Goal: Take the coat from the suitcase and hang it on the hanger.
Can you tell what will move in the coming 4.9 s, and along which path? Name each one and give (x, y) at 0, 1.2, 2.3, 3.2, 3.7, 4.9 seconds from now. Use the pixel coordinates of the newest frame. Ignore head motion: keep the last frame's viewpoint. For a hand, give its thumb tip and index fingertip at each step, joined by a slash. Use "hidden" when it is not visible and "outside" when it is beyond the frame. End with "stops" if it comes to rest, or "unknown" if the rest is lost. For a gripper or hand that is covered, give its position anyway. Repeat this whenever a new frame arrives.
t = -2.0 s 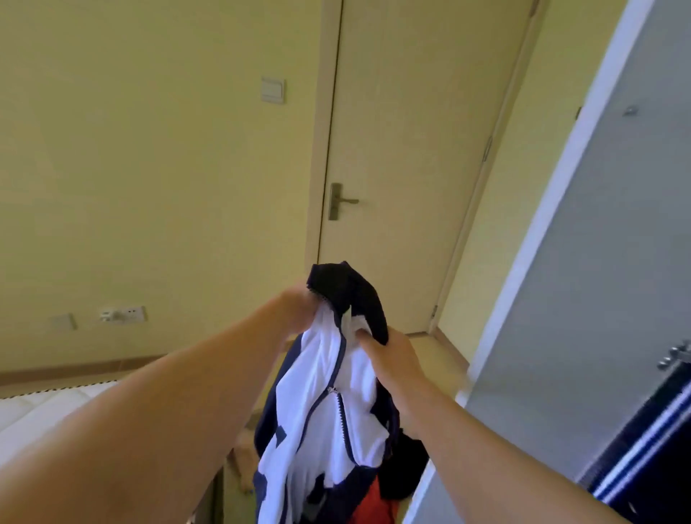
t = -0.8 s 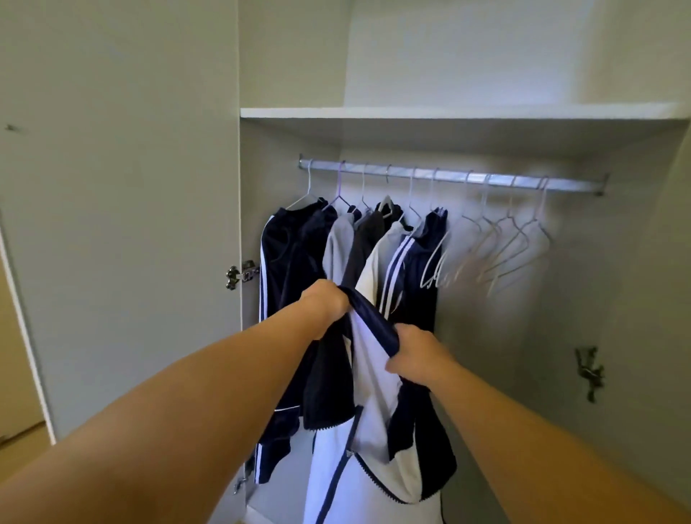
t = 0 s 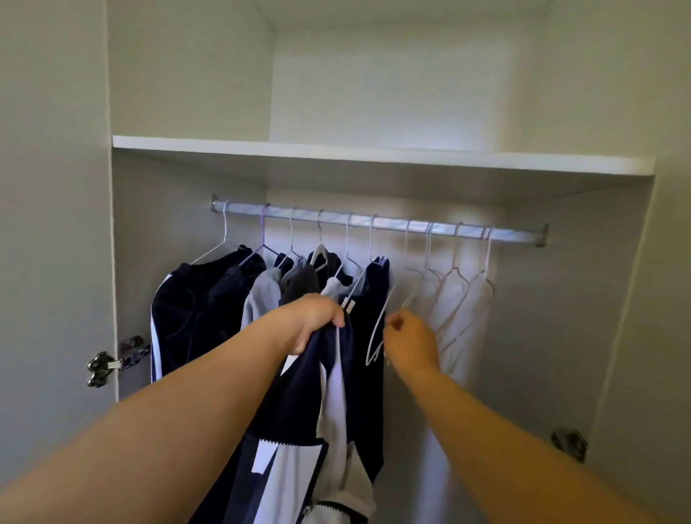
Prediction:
navy and white zip jacket: (308, 432) (309, 428) outside outside outside outside
white clothes hanger: (391, 303) (387, 329) outside (262, 486) (252, 500) (196, 432)
left hand: (338, 322)/(342, 322) (355, 307)/(341, 308) (302, 437)/(302, 456) (57, 395)/(58, 412) (14, 362)/(39, 365) (151, 332)/(104, 390)
right hand: (392, 325)/(381, 323) (375, 332)/(386, 347) (320, 487)/(312, 490) (327, 422)/(328, 480) (328, 446)/(343, 494) (297, 421)/(296, 464)

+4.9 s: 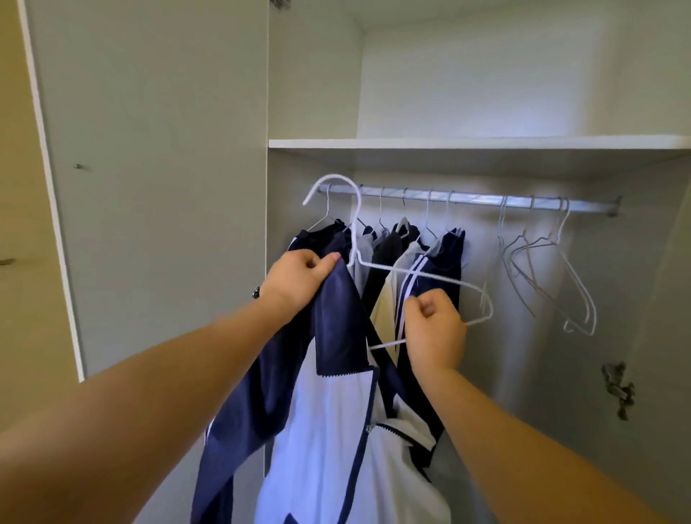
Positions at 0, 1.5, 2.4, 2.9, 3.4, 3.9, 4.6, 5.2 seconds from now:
navy and white zip jacket: (324, 411) (293, 415) (306, 419) (324, 408) (350, 414) (344, 415) (423, 462) (476, 428)
white clothes hanger: (367, 297) (286, 306) (317, 295) (339, 296) (362, 302) (375, 293) (427, 363) (473, 326)
left hand: (338, 251)/(319, 277) (259, 287)/(213, 300) (299, 285)/(267, 304) (327, 301)/(315, 299) (323, 306)/(321, 304) (329, 292)/(334, 288) (381, 330)/(377, 330) (406, 319)/(405, 317)
right hand: (415, 301)/(419, 314) (421, 334)/(430, 333) (388, 295)/(400, 315) (348, 297)/(380, 320) (386, 298)/(404, 309) (406, 290)/(416, 322) (462, 383)/(455, 399) (481, 342)/(475, 349)

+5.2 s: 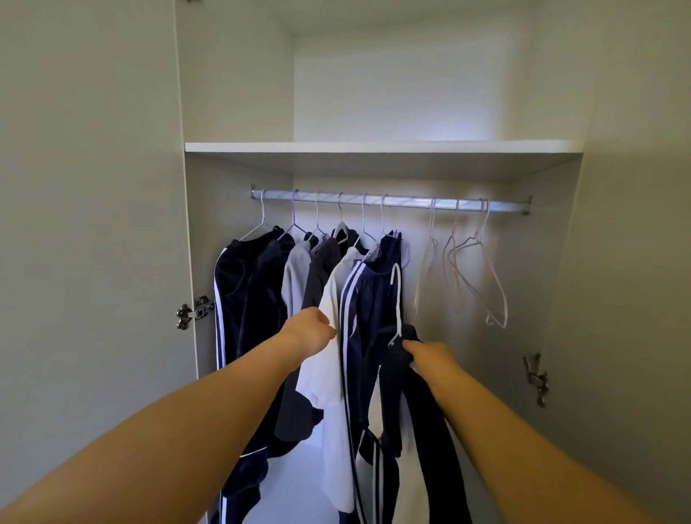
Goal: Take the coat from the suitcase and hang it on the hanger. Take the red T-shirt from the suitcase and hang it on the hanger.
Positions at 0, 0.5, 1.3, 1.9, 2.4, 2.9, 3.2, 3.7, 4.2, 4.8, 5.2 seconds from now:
navy and white zip jacket: (408, 432) (358, 295) (351, 253) (349, 345) stops
white clothes hanger: (397, 330) (392, 261) (398, 224) stops
left hand: (331, 329)/(329, 327) (351, 274)/(356, 274) (365, 256)/(369, 252) (360, 265)/(364, 256) (314, 336)/(317, 341) outside outside outside outside outside outside
right hand: (403, 346)/(400, 353) (388, 276)/(387, 278) (391, 242)/(393, 243) (381, 272)/(376, 267) (343, 346)/(342, 344) (181, 515)/(182, 514) outside outside outside outside outside

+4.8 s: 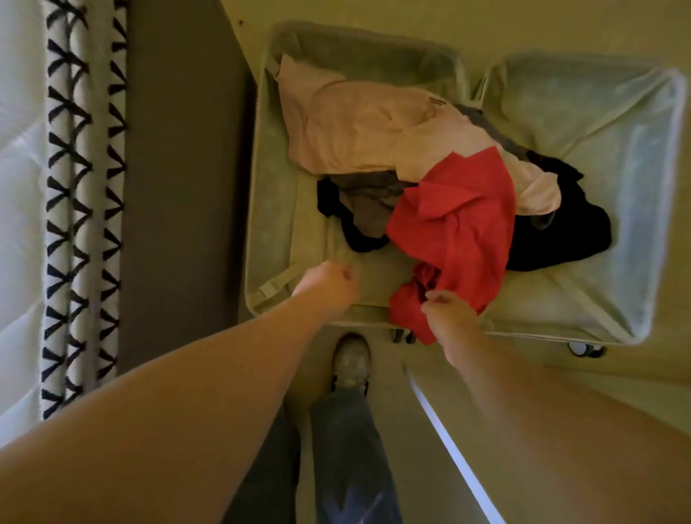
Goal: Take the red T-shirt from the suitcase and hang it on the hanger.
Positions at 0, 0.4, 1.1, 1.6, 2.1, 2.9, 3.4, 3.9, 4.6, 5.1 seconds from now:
red T-shirt: (456, 232) (452, 236) (187, 308) hidden hidden hidden hidden hidden hidden hidden
left hand: (351, 276)/(353, 284) (342, 288)/(343, 296) (205, 278)/(219, 254) unknown
right hand: (425, 303)/(422, 291) (441, 295)/(436, 288) (335, 229)/(280, 166) unknown

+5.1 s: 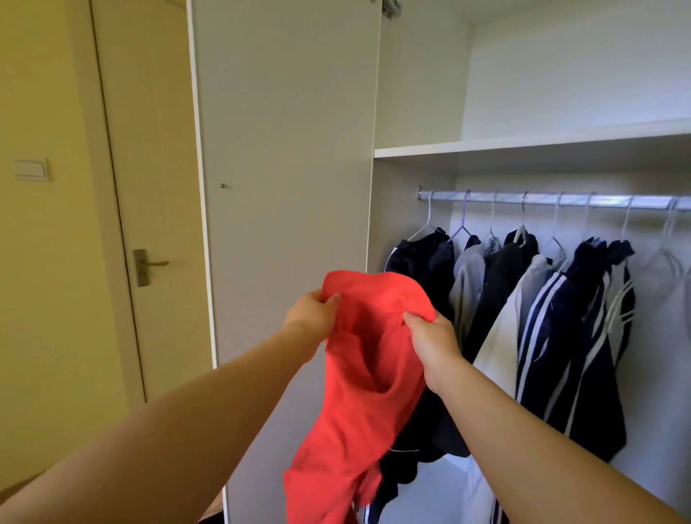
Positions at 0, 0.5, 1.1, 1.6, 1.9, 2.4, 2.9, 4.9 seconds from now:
red T-shirt: (362, 389) (362, 408) (378, 435) (346, 411) (368, 405) (526, 407) (620, 356) hidden
left hand: (337, 293)/(340, 303) (319, 298)/(325, 280) (315, 308)/(323, 313) (316, 321)/(316, 317) (318, 290)/(326, 294) (500, 265)/(495, 272) (620, 276)/(629, 281) unknown
right hand: (405, 311)/(400, 308) (393, 301)/(389, 315) (405, 352)/(399, 342) (428, 331)/(420, 325) (424, 304)/(428, 310) (602, 337)/(599, 337) (659, 296)/(655, 297) (647, 294)/(672, 294)

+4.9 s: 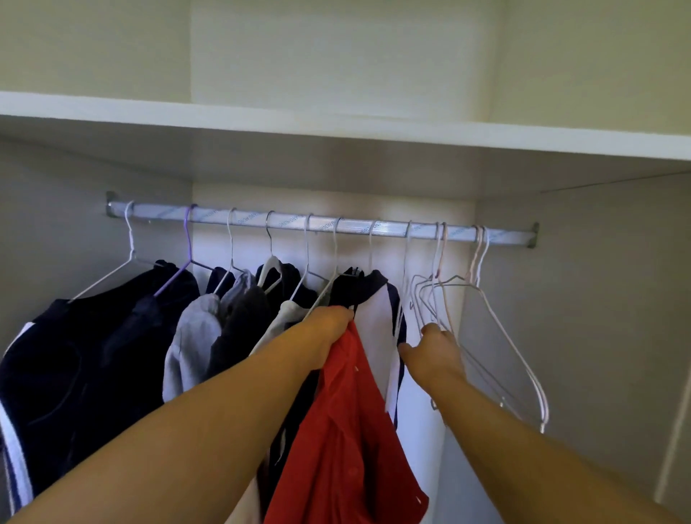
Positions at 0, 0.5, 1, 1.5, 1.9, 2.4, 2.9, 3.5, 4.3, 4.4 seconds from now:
red T-shirt: hidden hidden (321, 454) outside outside hidden hidden hidden hidden hidden
white clothes hanger: (403, 313) (406, 318) (410, 323) (400, 336) outside hidden hidden hidden hidden hidden

